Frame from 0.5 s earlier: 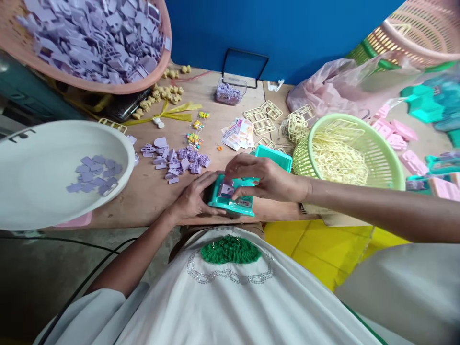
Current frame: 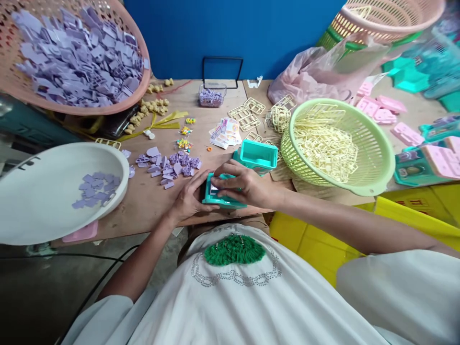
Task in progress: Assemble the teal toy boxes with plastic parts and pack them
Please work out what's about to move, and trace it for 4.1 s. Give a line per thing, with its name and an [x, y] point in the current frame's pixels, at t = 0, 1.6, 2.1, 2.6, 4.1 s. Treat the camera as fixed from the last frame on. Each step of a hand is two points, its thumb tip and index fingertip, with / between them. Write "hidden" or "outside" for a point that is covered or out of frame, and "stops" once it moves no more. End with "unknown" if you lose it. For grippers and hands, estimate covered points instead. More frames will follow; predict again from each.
teal toy box: [224, 192] [238, 208] [231, 198] stops
small purple plastic door: [214, 191] [228, 213] [220, 197] [241, 214] [231, 211]
left hand: [220, 209]/[213, 172] [224, 215]/[223, 195] [216, 203]/[213, 187] [243, 222]/[233, 201] [223, 210]/[224, 209]
right hand: [218, 196]/[207, 189] [230, 218]/[244, 173] [227, 206]/[237, 167] [245, 220]/[242, 207] [235, 219]/[233, 207]

